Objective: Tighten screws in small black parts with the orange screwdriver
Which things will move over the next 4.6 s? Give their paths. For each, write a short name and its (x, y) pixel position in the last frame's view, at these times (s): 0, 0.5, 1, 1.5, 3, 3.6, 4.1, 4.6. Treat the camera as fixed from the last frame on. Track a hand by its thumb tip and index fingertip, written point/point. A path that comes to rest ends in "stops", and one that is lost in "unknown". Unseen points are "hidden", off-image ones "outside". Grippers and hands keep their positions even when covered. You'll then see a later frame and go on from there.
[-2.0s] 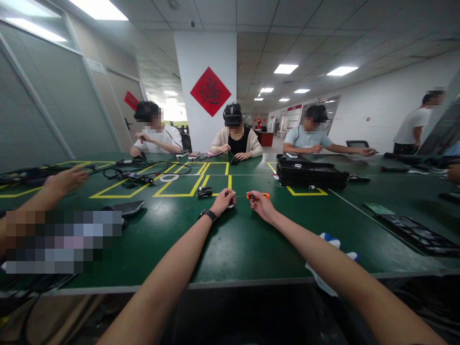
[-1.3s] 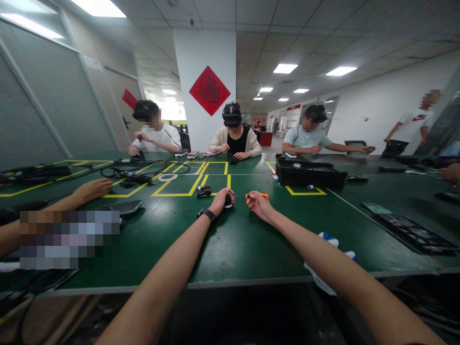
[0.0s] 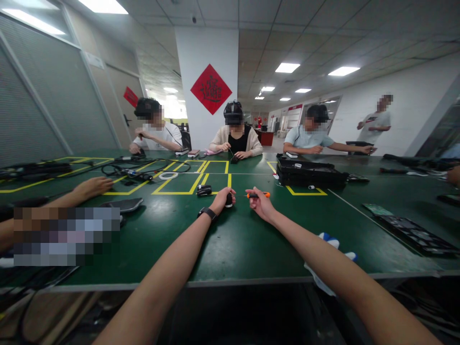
left hand: (230, 188)/(235, 193) (230, 188)/(235, 193) (229, 188)/(234, 193) (230, 188)/(235, 193) (236, 192)/(236, 194) stops

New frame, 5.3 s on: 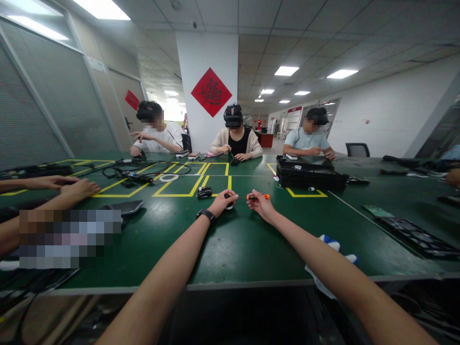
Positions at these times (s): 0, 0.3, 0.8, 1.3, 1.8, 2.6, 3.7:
left hand: (237, 196)/(236, 196) (231, 190)/(236, 195) (231, 189)/(236, 195) (234, 192)/(236, 195) stops
right hand: (255, 192)/(250, 195) (254, 194)/(250, 195) (255, 195)/(252, 196) (255, 195)/(252, 195) (255, 195)/(252, 196) (256, 193)/(251, 193) (196, 202)/(188, 197)

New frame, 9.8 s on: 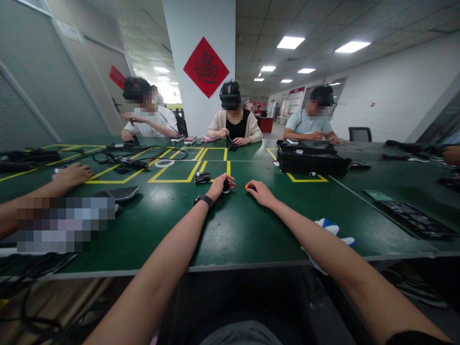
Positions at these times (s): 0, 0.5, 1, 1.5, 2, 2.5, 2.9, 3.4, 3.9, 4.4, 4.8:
left hand: (226, 173)/(234, 179) (226, 173)/(234, 180) (226, 173)/(234, 180) (227, 174)/(234, 181) (229, 175)/(234, 182) (229, 175)/(234, 182) (229, 176)/(233, 178) (230, 175)/(232, 174) (236, 179)/(236, 177) (238, 184)/(235, 180) (238, 186)/(232, 183)

